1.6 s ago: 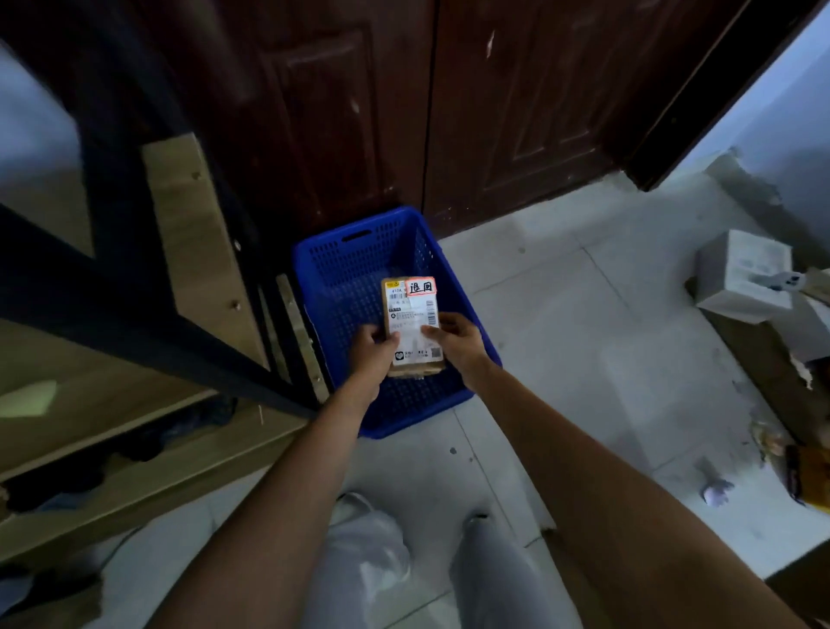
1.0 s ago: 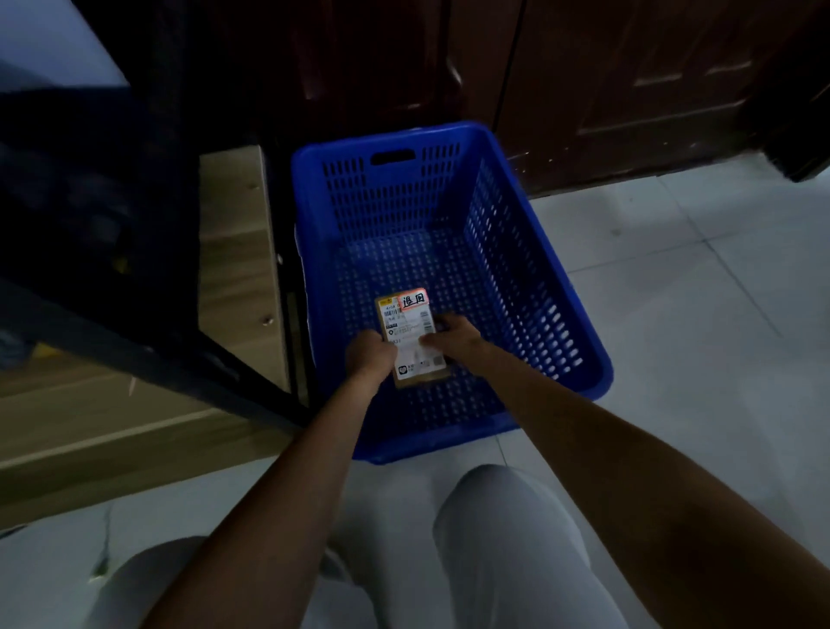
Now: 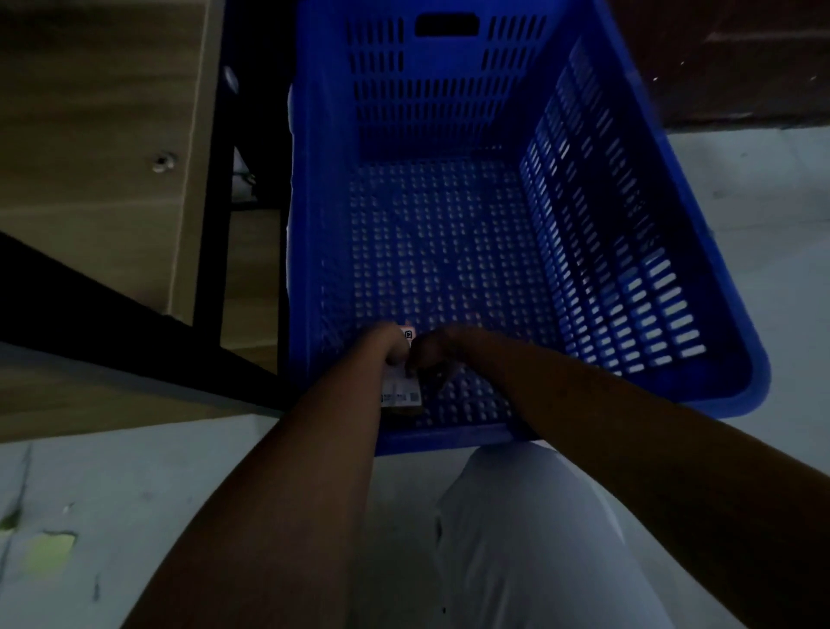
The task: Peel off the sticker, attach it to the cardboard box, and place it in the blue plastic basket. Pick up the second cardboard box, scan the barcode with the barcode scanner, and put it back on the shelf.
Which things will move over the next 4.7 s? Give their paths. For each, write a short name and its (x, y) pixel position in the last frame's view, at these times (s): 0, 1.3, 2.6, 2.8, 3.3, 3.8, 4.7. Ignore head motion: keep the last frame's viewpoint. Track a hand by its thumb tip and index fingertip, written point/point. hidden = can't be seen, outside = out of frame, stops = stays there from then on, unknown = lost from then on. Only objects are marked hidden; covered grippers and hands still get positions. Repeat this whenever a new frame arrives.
small cardboard box with shipping label: (399, 376) (378, 376) (378, 376) (378, 376) hidden hidden hidden
left hand: (395, 359)/(389, 356) outside unknown
right hand: (412, 381)/(412, 379) outside unknown

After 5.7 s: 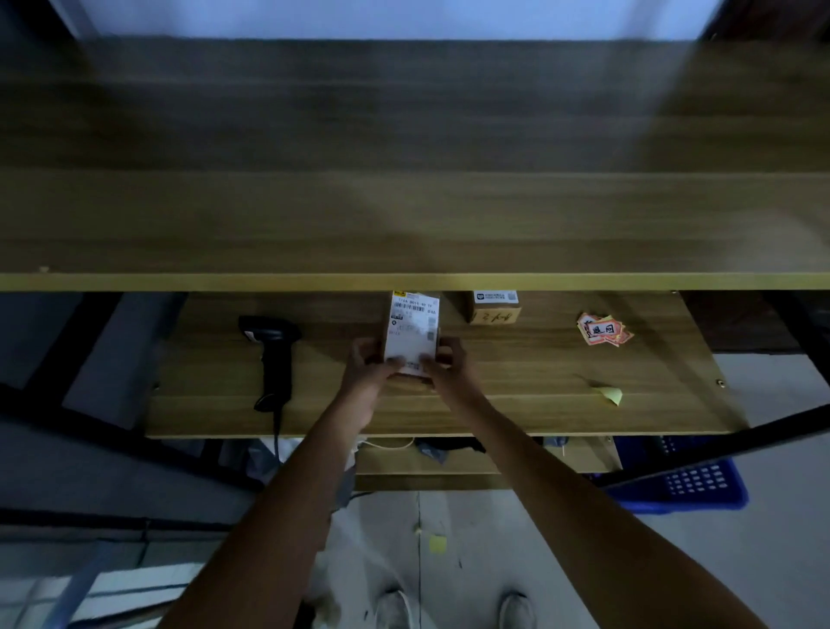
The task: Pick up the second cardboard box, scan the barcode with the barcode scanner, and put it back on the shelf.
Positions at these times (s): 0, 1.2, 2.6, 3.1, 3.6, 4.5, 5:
small cardboard box with shipping label: (411, 333) (181, 408) (391, 374) (385, 380) (384, 377) (200, 434) (194, 432)
black corded barcode scanner: (274, 359) (272, 361) (407, 420) (405, 423) (402, 423) (254, 357) (250, 350)
left hand: (407, 363)/(382, 346) (201, 447)/(188, 425) (403, 428)/(381, 400) (399, 431)/(381, 402) (396, 423)/(378, 395) (221, 472)/(210, 446) (215, 464)/(206, 441)
right hand: (419, 355)/(431, 344) (262, 380)/(277, 370) (382, 457)/(394, 444) (378, 461)/(392, 448) (373, 459)/(387, 445) (249, 369)/(251, 366) (246, 362)/(252, 357)

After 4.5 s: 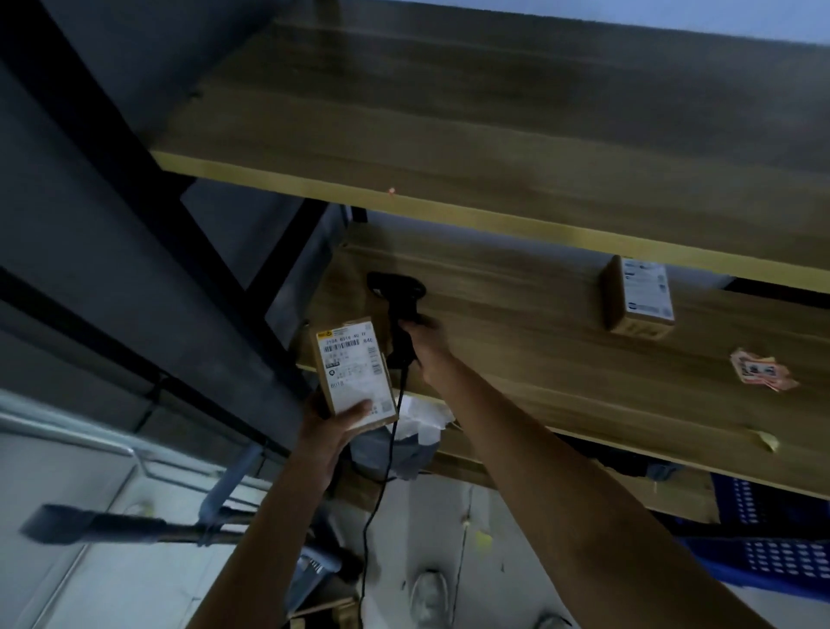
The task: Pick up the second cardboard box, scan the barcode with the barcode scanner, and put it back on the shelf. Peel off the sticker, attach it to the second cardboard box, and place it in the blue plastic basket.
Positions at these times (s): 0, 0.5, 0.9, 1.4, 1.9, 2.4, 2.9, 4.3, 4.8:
small cardboard box with shipping label: (354, 374) (350, 370) (381, 363) (536, 362) (630, 383) (629, 379) stops
black corded barcode scanner: (401, 315) (392, 308) (400, 294) (400, 318) stops
red and white sticker: hidden hidden hidden hidden hidden hidden (766, 372) (714, 391) (644, 370)
left hand: (370, 412)/(358, 387) (370, 403)/(356, 381) (396, 400)/(382, 375) (549, 396)/(543, 384) (634, 409)/(619, 397) (644, 389)/(586, 383) (656, 408)/(638, 385) (692, 397)/(695, 396) (647, 390)/(641, 383)
right hand: (397, 325)/(395, 323) (390, 319)/(392, 315) (416, 311)/(421, 314) (574, 357)/(564, 364) (652, 393)/(645, 388) (666, 387)/(656, 386) (785, 381)/(775, 378) (723, 389)/(739, 391) (657, 391)/(660, 390)

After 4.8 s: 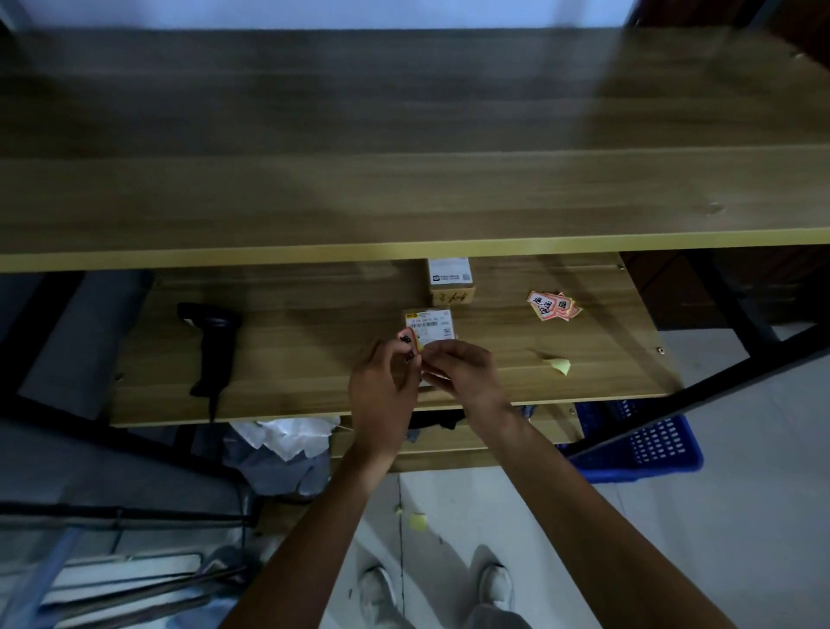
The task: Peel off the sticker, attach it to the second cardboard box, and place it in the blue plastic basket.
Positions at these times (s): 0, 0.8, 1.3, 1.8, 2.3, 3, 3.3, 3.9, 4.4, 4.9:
red and white sticker: (409, 341) (401, 344) (404, 358) (402, 360) (380, 350) (427, 358) (446, 357) (483, 344) (462, 337) (458, 338)
yellow sticker backing paper: hidden (407, 354) (414, 360) (416, 367) (433, 369) (560, 341) (552, 349) stops
left hand: (414, 357)/(409, 353) (394, 355)/(398, 361) (392, 355)/(396, 360) (384, 352)/(387, 355) (365, 344)/(371, 350) (417, 358)/(419, 360) (434, 357)/(433, 359) (475, 340)/(472, 344) (474, 355)/(471, 345) (439, 333)/(434, 335)
right hand: (424, 356)/(423, 354) (415, 362)/(413, 359) (424, 365)/(418, 363) (430, 372)/(424, 373) (448, 375)/(445, 376) (573, 346)/(574, 342) (570, 348)/(568, 347) (499, 365)/(491, 361) (481, 346)/(473, 349) (466, 341)/(470, 343)

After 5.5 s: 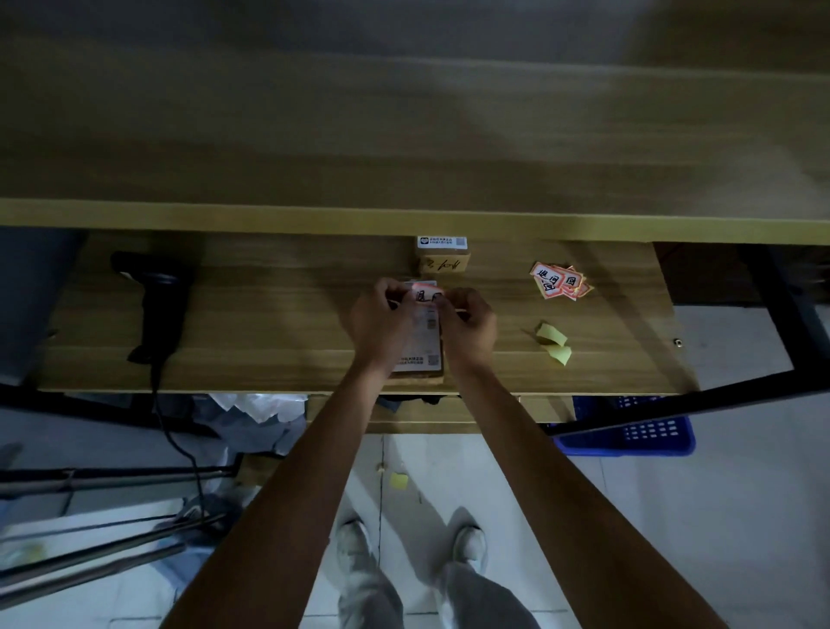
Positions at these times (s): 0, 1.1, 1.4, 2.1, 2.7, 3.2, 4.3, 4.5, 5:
small cardboard box with shipping label: (418, 335) (418, 335) (418, 335) (418, 335) (418, 335) (418, 335) (389, 357) (390, 358) (382, 356)
red and white sticker: (424, 293) (423, 283) (425, 285) (425, 289) (425, 290) (424, 288) (394, 313) stops
left hand: (414, 289)/(411, 293) (411, 279)/(405, 281) (411, 278)/(405, 281) (414, 285)/(412, 284) (412, 287)/(409, 284) (410, 284)/(405, 283) (382, 303)/(349, 304) stops
right hand: (444, 299)/(442, 303) (441, 280)/(440, 281) (443, 284)/(442, 280) (443, 285)/(446, 285) (443, 288)/(445, 286) (443, 286)/(446, 286) (404, 302)/(407, 309) (412, 304)/(410, 307) (398, 327)/(413, 302)

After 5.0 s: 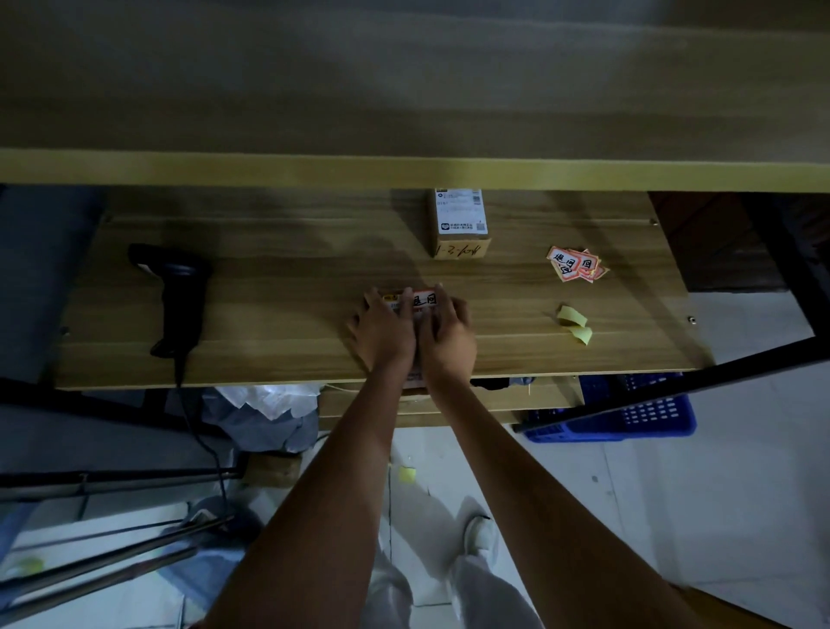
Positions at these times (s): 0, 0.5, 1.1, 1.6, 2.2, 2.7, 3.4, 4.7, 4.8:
right hand: (426, 311)/(438, 287) (432, 308)/(428, 316) (434, 285)/(432, 309) (424, 288)/(426, 304) (423, 288)/(428, 302) (440, 287)/(430, 309) (435, 286)/(429, 307) (434, 286)/(430, 307) (426, 287)/(428, 305)

